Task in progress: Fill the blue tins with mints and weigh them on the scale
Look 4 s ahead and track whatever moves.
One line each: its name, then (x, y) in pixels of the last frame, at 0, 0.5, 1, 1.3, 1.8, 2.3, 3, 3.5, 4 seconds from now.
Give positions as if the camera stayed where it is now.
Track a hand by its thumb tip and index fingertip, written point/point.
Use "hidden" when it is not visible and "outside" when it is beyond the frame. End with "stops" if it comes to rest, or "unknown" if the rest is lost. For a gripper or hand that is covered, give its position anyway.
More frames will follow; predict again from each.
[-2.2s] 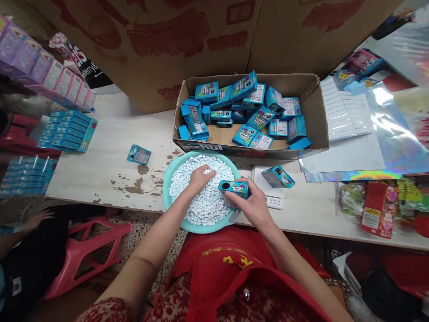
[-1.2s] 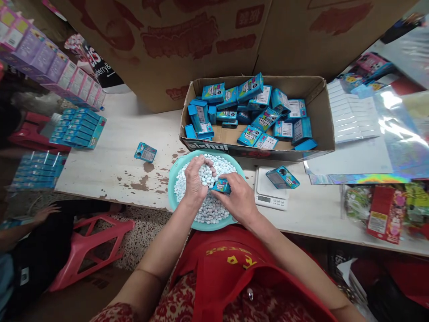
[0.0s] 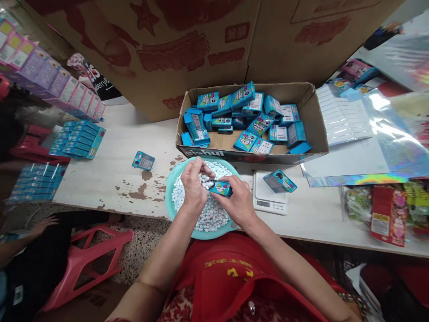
blue mint tin: (221, 188) (220, 189) (227, 191) (223, 187) (226, 183) (241, 188) (219, 188) (212, 190) (215, 189)
left hand: (201, 157)/(205, 166) (208, 162)/(210, 169) (215, 165)/(216, 172) (211, 161)/(214, 166) (213, 160)/(217, 162) (222, 180)/(220, 179) (196, 163)/(198, 168) (194, 163)/(196, 166) (201, 161)/(201, 165)
right hand: (212, 191)/(218, 183) (213, 193)/(218, 184) (220, 192)/(223, 183) (217, 189)/(220, 181) (220, 185)/(226, 178) (233, 191)/(242, 181) (214, 192)/(219, 183) (208, 193)/(211, 184) (208, 192)/(213, 183)

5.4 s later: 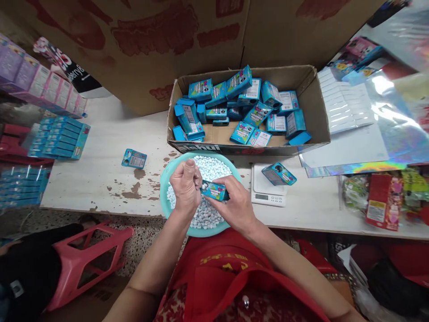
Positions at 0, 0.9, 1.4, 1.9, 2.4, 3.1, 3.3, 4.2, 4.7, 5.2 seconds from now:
blue mint tin: (214, 191) (235, 197) (328, 222) (338, 222) (334, 215) (330, 217) (328, 217) (318, 215) (316, 212) (317, 203)
left hand: (196, 157)/(197, 175) (195, 163)/(197, 172) (283, 134)/(274, 152) (295, 139)/(283, 149) (290, 141)/(284, 147) (295, 147)/(293, 149) (296, 148)/(295, 150) (242, 154)/(238, 154) (218, 162)/(214, 162) (212, 167)/(209, 168)
right hand: (208, 193)/(212, 184) (233, 203)/(242, 193) (329, 220)/(339, 220) (341, 216)/(350, 219) (336, 210)/(345, 212) (331, 212)/(339, 214) (329, 212)/(336, 214) (317, 210)/(326, 212) (315, 209)/(325, 210) (317, 200)/(329, 204)

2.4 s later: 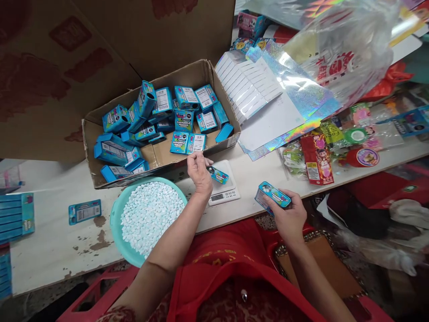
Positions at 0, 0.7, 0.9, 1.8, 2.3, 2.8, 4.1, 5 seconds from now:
blue mint tin: (273, 196) (271, 198) (270, 199) (261, 201) (259, 198) (260, 188) stops
blue mint tin: (219, 175) (219, 175) (219, 175) (219, 175) (219, 175) (219, 175) (196, 207) (219, 182)
left hand: (200, 151)/(202, 156) (206, 154)/(209, 155) (209, 155)/(212, 155) (159, 182)/(158, 182) (142, 197)/(143, 196) (148, 199)/(150, 198) (167, 188)/(175, 190) (137, 201)/(140, 197)
right hand: (266, 195)/(278, 191) (264, 198)/(275, 194) (263, 198)/(274, 194) (253, 201)/(265, 196) (251, 200)/(264, 194) (253, 189)/(268, 187) (190, 214)/(194, 205) (217, 190)/(225, 180)

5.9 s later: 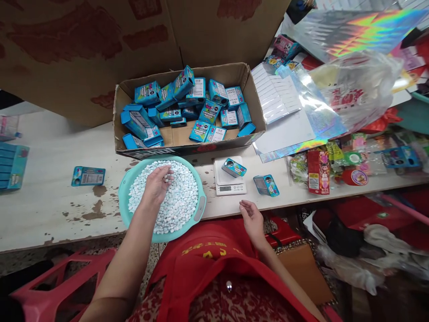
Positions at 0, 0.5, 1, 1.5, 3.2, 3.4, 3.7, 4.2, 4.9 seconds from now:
blue mint tin: (266, 185) (266, 185) (266, 185) (266, 185) (235, 170) stops
blue mint tin: (234, 168) (234, 168) (234, 168) (234, 168) (104, 189) stops
left hand: (171, 167)/(171, 166) (212, 165)/(212, 164) (227, 164)/(229, 166) (226, 164)/(226, 164) (107, 191)/(97, 200) (111, 184)/(103, 194) (169, 174)/(168, 176) (201, 177)/(206, 179) (227, 160)/(232, 162)
right hand: (240, 205)/(241, 202) (240, 202)/(241, 200) (243, 202)/(244, 200) (251, 204)/(252, 203) (232, 173)/(240, 166) (244, 175)/(252, 165) (256, 190)/(261, 186) (260, 205)/(262, 202) (261, 213)/(262, 211)

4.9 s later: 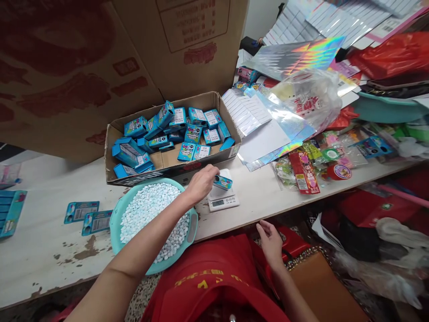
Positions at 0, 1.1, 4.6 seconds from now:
left hand: (212, 175)/(218, 176) (149, 184)/(151, 198) unknown
right hand: (258, 223)/(260, 221) (231, 194)/(243, 181) unknown

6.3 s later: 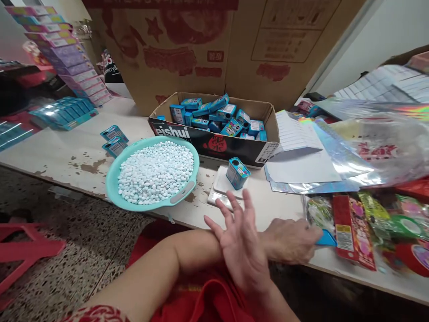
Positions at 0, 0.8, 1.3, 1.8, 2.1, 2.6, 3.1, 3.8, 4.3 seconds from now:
blue mint tin: (237, 173) (237, 173) (237, 173) (237, 173) (237, 173) (179, 147) (169, 148) (231, 169) (233, 168)
blue mint tin: (324, 238) (302, 208) (276, 209) (271, 202) stops
left hand: (314, 249)/(318, 248) (258, 212)/(257, 207) (175, 167)/(175, 164) (164, 170)/(166, 165) (161, 177)/(165, 172) (147, 143)/(163, 143) (150, 145)/(157, 141) (166, 148)/(169, 147) (183, 152)/(184, 151)
right hand: (255, 222)/(253, 191) (298, 207)/(311, 210) (270, 210)/(286, 207) (258, 214)/(295, 212) (230, 186)/(253, 180) (180, 153)/(182, 142) (171, 150)/(169, 142) (230, 171)/(238, 166) (259, 194)/(285, 186)

